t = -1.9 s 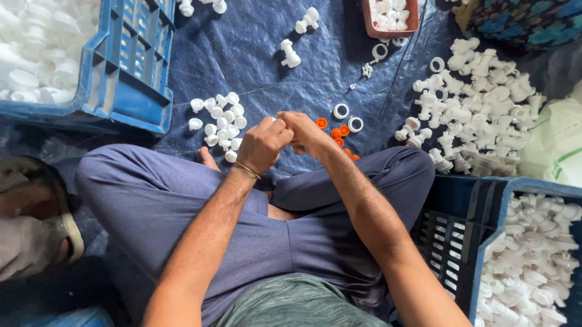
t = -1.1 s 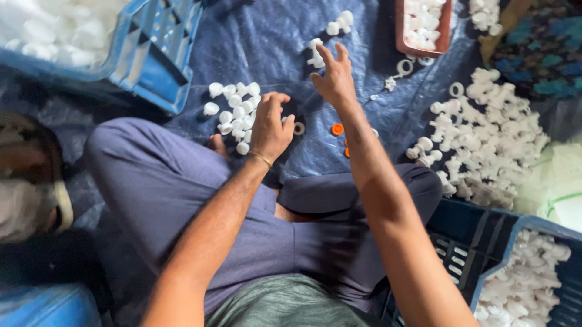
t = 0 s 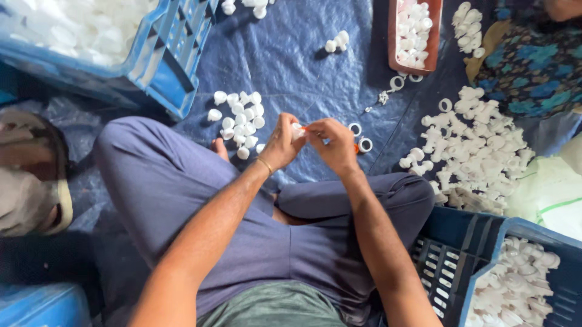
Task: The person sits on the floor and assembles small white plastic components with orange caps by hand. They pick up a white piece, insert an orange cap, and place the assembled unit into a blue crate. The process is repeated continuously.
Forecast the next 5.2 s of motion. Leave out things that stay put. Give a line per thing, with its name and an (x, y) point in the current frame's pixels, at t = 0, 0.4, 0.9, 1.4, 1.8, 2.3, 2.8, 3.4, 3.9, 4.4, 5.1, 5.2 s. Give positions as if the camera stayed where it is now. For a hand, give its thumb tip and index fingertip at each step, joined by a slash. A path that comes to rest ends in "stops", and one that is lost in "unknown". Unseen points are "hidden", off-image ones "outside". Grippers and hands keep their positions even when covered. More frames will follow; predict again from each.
white plastic tap body: (296, 132) (298, 132) (302, 134) (302, 135) (303, 131) (266, 108) (285, 125) (299, 129) (292, 127) (304, 124) (302, 139) (302, 138)
orange cap: (305, 130) (306, 127) (306, 127) (306, 129) (306, 128) (263, 98) (282, 123) (302, 127) hidden hidden hidden hidden
white stemmed cap: hidden hidden hidden hidden hidden (288, 129) (304, 119) (309, 125) (300, 125) (309, 122) (307, 140) (307, 138)
white threaded ring: (365, 144) (365, 144) (365, 144) (365, 144) (365, 144) (365, 144) (365, 144) (365, 144) (361, 134) (358, 125) (305, 138) (305, 136)
left hand: (310, 136)/(296, 120) (306, 138)/(308, 123) (312, 139)/(310, 122) (309, 138)/(314, 123) (309, 134)/(312, 120) (262, 98)/(271, 93) (297, 120)/(292, 119) (308, 136)/(301, 120) (299, 129)/(298, 118) (305, 131)/(308, 113) (296, 144)/(306, 119) (296, 142)/(306, 117)
right hand: (311, 132)/(312, 127) (312, 134)/(313, 130) (311, 136)/(311, 129) (312, 137)/(310, 131) (322, 132)/(310, 128) (309, 131)/(309, 119) (302, 127)/(304, 115) (315, 125)/(317, 123) (340, 119)/(341, 113) (352, 131)/(360, 120) (308, 148)/(305, 133) (308, 147)/(307, 131)

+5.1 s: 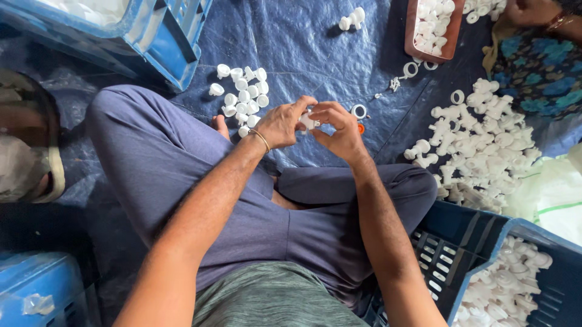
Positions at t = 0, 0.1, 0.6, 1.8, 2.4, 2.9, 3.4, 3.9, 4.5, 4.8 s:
white plastic tap body: (306, 122) (307, 120) (313, 115) (301, 124) (293, 124) (304, 128) (300, 124) (297, 119) (287, 119) hidden
left hand: (300, 126)/(313, 101) (301, 124)/(314, 99) (301, 129)/(319, 95) (300, 109)/(300, 110) (292, 106)/(295, 96) (300, 110)/(302, 94) (299, 100)/(300, 90) (295, 103)/(297, 87) (287, 104)/(290, 104) (297, 111)/(296, 103)
right hand: (312, 131)/(312, 116) (313, 130)/(313, 114) (319, 122)/(317, 110) (324, 104)/(312, 107) (295, 115)/(287, 123) (300, 122)/(300, 111) (308, 113)/(304, 114) (294, 121)/(297, 116) (287, 120)/(289, 117) (285, 117)/(277, 126)

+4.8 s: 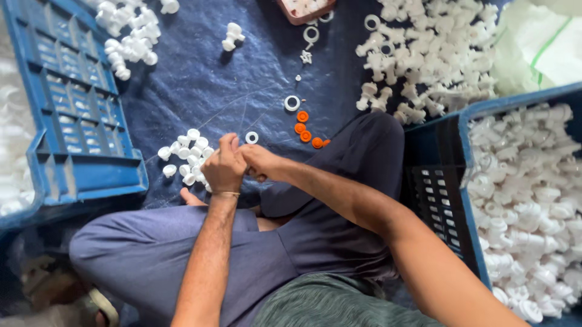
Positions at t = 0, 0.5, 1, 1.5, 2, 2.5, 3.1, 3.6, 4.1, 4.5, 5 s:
white plastic tap body: (233, 36) (233, 36) (233, 36) (229, 119) (248, 128) (262, 138) (261, 135) (260, 138) (257, 105) (244, 160) (261, 172)
orange cap: (303, 116) (303, 116) (303, 116) (303, 116) (298, 113) (250, 141) (246, 140) (249, 141) (244, 154) (239, 166) (255, 200)
left hand: (233, 138)/(228, 132) (232, 132)/(226, 127) (238, 130)/(234, 129) (215, 122)/(218, 122) (250, 132)/(240, 128) (266, 144)/(259, 133) (260, 143)/(257, 129) (259, 142)/(254, 130) (233, 118)/(256, 121) (231, 155)/(246, 154) (264, 204)/(257, 183)
right hand: (235, 145)/(236, 157) (380, 50)/(361, 52) (229, 59)/(229, 29) (240, 116)/(222, 94) (297, 104)/(298, 101) (256, 145)/(254, 142) (257, 142)/(244, 142) (253, 143)/(246, 137) (280, 87)/(280, 92) (262, 142)/(264, 136) (259, 145)/(260, 140)

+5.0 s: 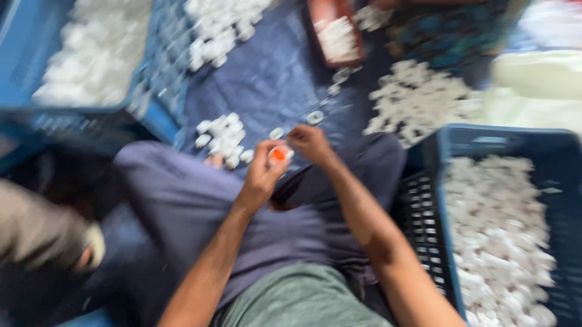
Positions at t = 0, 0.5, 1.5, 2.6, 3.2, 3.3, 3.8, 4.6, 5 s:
white plastic tap body: (280, 156) (293, 151) (263, 136) (256, 146) (252, 137) (251, 136) (228, 124) (253, 142) (261, 136)
orange cap: (278, 154) (290, 151) (263, 126) (253, 140) (252, 135) (250, 133) (217, 112) (247, 134) (258, 127)
white threaded ring: (352, 68) (352, 68) (352, 68) (352, 68) (349, 87) (343, 101) (304, 123) stops
left hand: (283, 161)/(282, 145) (296, 166)/(289, 140) (267, 142)/(263, 121) (258, 145)/(262, 142) (253, 131)/(256, 131) (251, 129)/(255, 130) (215, 110)/(220, 109) (261, 129)/(262, 134) (269, 136)/(263, 124)
right hand: (284, 136)/(285, 134) (450, 86)/(434, 67) (268, 135)/(266, 125) (316, 99)/(318, 95) (346, 97)/(350, 91) (340, 113)/(345, 111) (269, 154)/(269, 142) (266, 135)/(269, 127) (272, 129)/(272, 125)

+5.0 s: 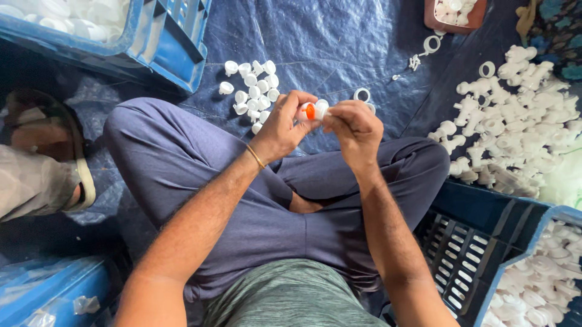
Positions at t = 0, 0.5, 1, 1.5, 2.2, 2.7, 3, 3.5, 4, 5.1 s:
white plastic tap body: (306, 113) (308, 116) (302, 107) (313, 105) (315, 113) (308, 127) (308, 130) (304, 109) (294, 135) hidden
white stemmed cap: (321, 109) (317, 115) (309, 102) (320, 103) (317, 117) (315, 127) (315, 129) (313, 110) hidden hidden
white threaded ring: (369, 108) hidden hidden hidden hidden (310, 126) (311, 129) (308, 109) hidden hidden
left hand: (319, 124)/(316, 102) (317, 123)/(317, 106) (315, 116)/(311, 94) (316, 109)/(315, 90) (306, 121)/(313, 105) (305, 133)/(310, 96) (308, 137)/(312, 99) (299, 118)/(299, 81) (302, 140)/(298, 99) (270, 87)/(244, 62)
right hand: (327, 117)/(329, 112) (343, 112)/(341, 106) (360, 109)/(372, 93) (324, 119)/(325, 91) (321, 99)/(314, 108) (311, 134)/(312, 119) (314, 135)/(313, 122) (313, 133)/(316, 141) (306, 123)/(305, 110) (409, 84)/(404, 88)

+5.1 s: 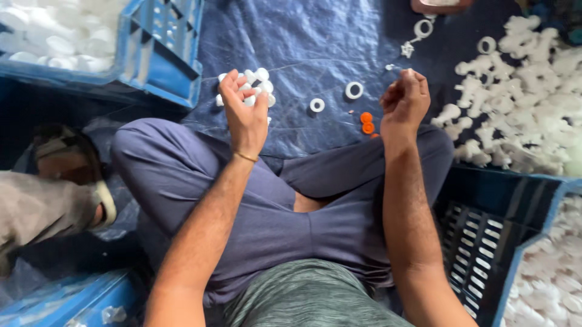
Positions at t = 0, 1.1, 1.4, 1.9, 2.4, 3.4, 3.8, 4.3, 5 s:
white plastic tap body: hidden hidden hidden (264, 65) (292, 96) (304, 115) (308, 113) (260, 67) (284, 78)
white plastic tap body: hidden hidden outside (274, 28) stops
orange cap: (366, 118) hidden hidden hidden (348, 102) (308, 111) (307, 111) (255, 65) (281, 76)
white stemmed cap: hidden hidden hidden hidden hidden hidden hidden (280, 98) (300, 75)
left hand: (265, 94)/(237, 73) outside (276, 1)/outside (282, 71)/(273, 60) (304, 104)/(293, 91) (313, 118)/(310, 104) (315, 121)/(307, 106) (263, 72)/(268, 58) (302, 84)/(285, 64)
right hand: (407, 73)/(403, 77) (341, 75)/(342, 80) (351, 69)/(350, 73) (356, 128)/(369, 105) (349, 103)/(350, 87) (315, 119)/(314, 108) (319, 111)/(315, 107) (347, 84)/(341, 78) (318, 75)/(317, 70)

